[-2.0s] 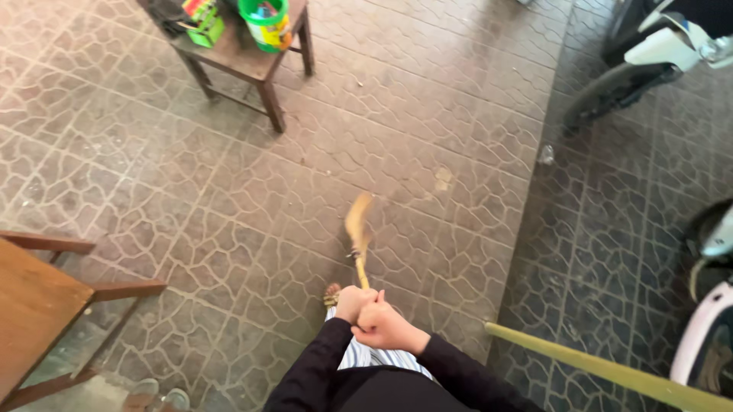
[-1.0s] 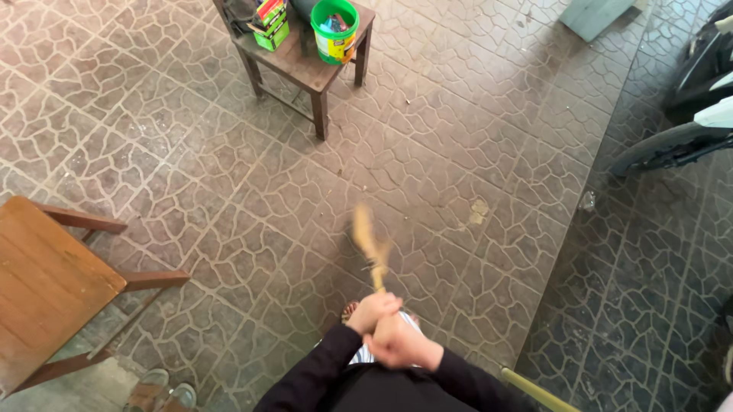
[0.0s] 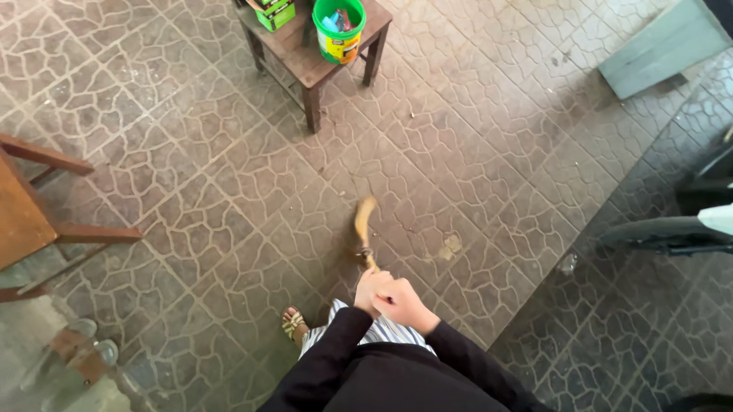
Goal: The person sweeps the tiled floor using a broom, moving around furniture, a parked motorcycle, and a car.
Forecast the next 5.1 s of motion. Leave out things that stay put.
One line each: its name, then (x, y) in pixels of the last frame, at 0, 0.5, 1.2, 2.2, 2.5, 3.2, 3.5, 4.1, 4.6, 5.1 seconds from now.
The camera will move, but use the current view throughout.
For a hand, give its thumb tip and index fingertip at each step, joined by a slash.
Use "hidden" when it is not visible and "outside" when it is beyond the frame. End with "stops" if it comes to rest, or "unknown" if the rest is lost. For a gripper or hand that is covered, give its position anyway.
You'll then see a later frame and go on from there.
straw broom with bamboo handle: (365, 250) (306, 280) (277, 219) (226, 194) (214, 177) (169, 221) (118, 270) (164, 192) (147, 210) (117, 141)
left hand: (395, 295)/(394, 292) (386, 288)/(385, 285) (347, 272)/(347, 267) (280, 245)/(277, 242) (271, 215)/(269, 214) (252, 247)/(250, 244) (227, 241)/(222, 242) (220, 207)/(223, 203) (209, 173)/(213, 174) (179, 161)/(177, 155)
right hand: (375, 298)/(388, 302) (373, 285)/(388, 293) (319, 280)/(336, 281) (221, 247)/(252, 245) (231, 212)/(249, 219) (185, 244)/(210, 245) (180, 240)/(202, 242) (183, 229)/(196, 221) (187, 191)/(199, 188) (129, 168)/(139, 155)

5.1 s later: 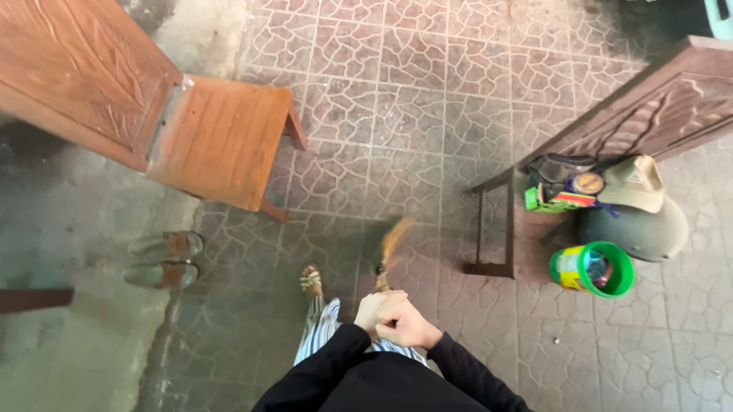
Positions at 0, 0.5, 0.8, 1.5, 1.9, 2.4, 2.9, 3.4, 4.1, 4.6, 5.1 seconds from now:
straw broom with bamboo handle: (381, 270) (288, 220) (322, 200) (263, 154) (297, 118) (271, 115) (283, 119) (326, 98) (321, 116) (364, 179) (321, 145)
left hand: (401, 314)/(402, 304) (329, 245)/(331, 237) (327, 233)/(331, 226) (316, 168)/(313, 173) (343, 150)/(344, 152) (323, 118)/(324, 120) (329, 124)/(328, 122) (375, 133)/(375, 131) (338, 155)/(336, 155) (337, 209)/(341, 208) (318, 217)/(312, 213)
right hand: (380, 326)/(397, 326) (299, 238)/(309, 246) (289, 219)/(300, 228) (293, 162)/(304, 169) (317, 136)/(330, 143) (309, 103)/(318, 118) (315, 119)/(323, 129) (357, 103)/(366, 114) (317, 145)/(325, 159) (318, 183)/(315, 195) (297, 187)/(300, 204)

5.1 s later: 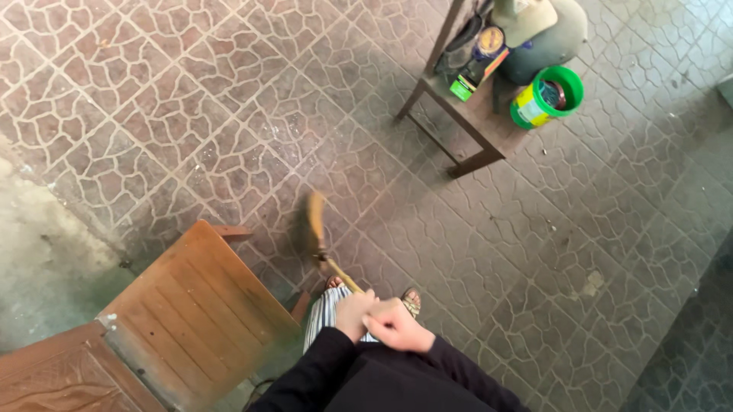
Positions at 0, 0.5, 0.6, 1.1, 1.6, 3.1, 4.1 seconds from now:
straw broom with bamboo handle: (322, 255) (400, 255) (389, 258) (263, 271) (311, 181) (181, 178) (161, 167)
left hand: (381, 300)/(371, 302) (405, 294)/(407, 284) (399, 294)/(401, 283) (332, 287)/(333, 275) (328, 200)/(331, 190) (247, 163)/(247, 158) (224, 154)/(220, 144)
right hand: (368, 319)/(385, 326) (378, 286)/(385, 294) (379, 297)/(387, 304) (302, 310)/(328, 308) (310, 228)/(323, 227) (216, 175)/(233, 171) (190, 163)/(205, 167)

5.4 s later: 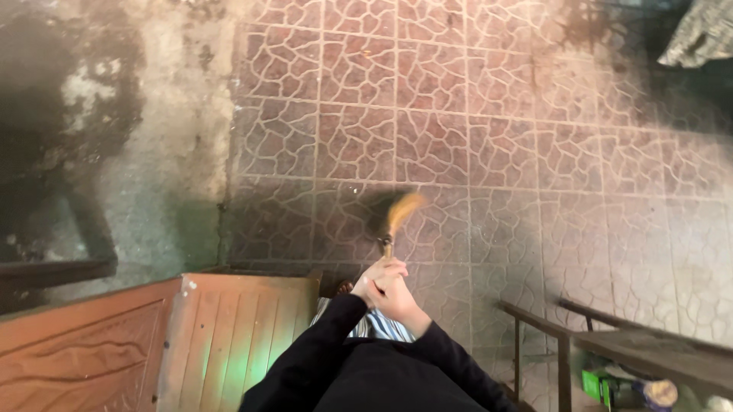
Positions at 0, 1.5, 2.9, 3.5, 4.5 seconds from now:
straw broom with bamboo handle: (387, 240) (298, 226) (285, 259) (338, 246) (324, 170)
left hand: (396, 287)/(403, 278) (375, 263)/(374, 262) (354, 288)/(351, 270) (378, 286)/(382, 277) (375, 200)/(375, 191)
right hand: (366, 284)/(372, 294) (363, 278)/(376, 276) (349, 296)/(361, 296) (361, 298)/(362, 290) (371, 203)/(361, 171)

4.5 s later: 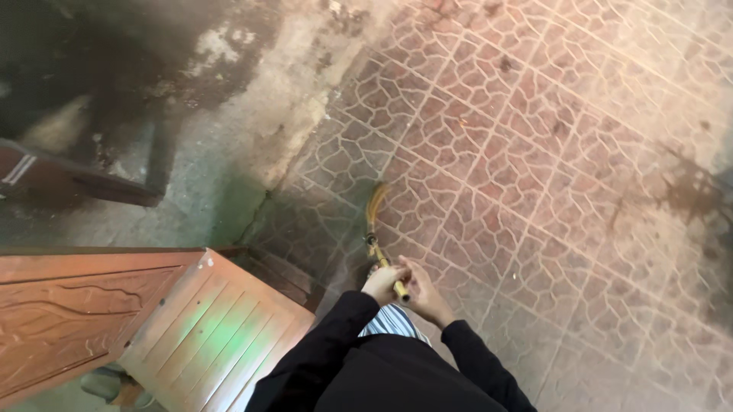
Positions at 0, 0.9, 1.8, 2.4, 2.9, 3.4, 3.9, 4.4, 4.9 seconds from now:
straw broom with bamboo handle: (371, 239) (433, 232) (357, 177) (322, 149) (450, 175) (375, 120) (465, 144) (381, 87) (321, 44)
left hand: (403, 288)/(407, 281) (432, 274)/(427, 271) (381, 223)/(378, 220) (363, 216)/(362, 213) (432, 208)/(429, 208) (440, 187)/(438, 181) (458, 191)/(458, 181) (377, 109)/(382, 113) (369, 100)/(370, 102)
right hand: (397, 295)/(404, 261) (398, 252)/(398, 243) (349, 207)/(349, 208) (331, 187)/(332, 192) (412, 183)/(409, 187) (396, 168)/(396, 174) (434, 172)/(431, 176) (363, 108)/(360, 113) (338, 86)/(338, 92)

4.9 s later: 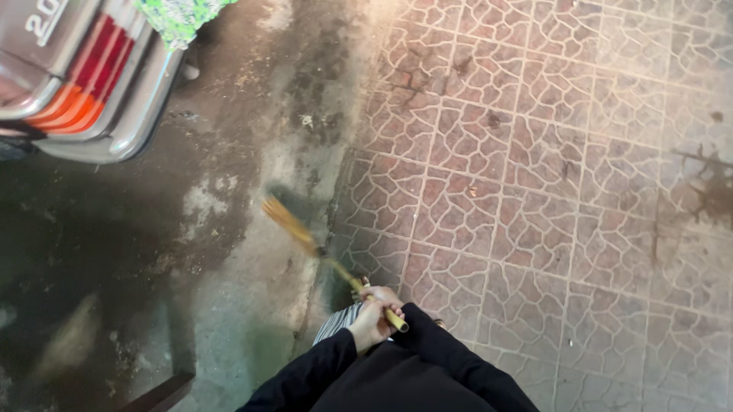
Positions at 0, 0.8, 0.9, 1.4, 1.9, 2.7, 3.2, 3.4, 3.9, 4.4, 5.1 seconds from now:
straw broom with bamboo handle: (322, 253) (359, 238) (354, 233) (497, 238) (418, 204) (486, 206) (454, 235) (508, 209) (498, 165) (418, 109) (417, 79)
left hand: (390, 301)/(391, 300) (405, 302)/(405, 305) (407, 296)/(410, 302) (492, 279)/(491, 280) (476, 253)/(477, 258) (517, 269)/(515, 269) (514, 255)/(514, 256) (522, 253)/(525, 256) (488, 211)/(486, 216) (454, 160)/(454, 159) (440, 143)/(442, 142)
right hand: (353, 292)/(355, 301) (372, 283)/(373, 285) (373, 279)/(375, 281) (466, 264)/(465, 268) (450, 250)/(445, 244) (489, 252)/(490, 253) (476, 255)/(478, 256) (492, 242)/(493, 245) (476, 194)/(481, 201) (443, 146)/(438, 150) (435, 125)/(432, 129)

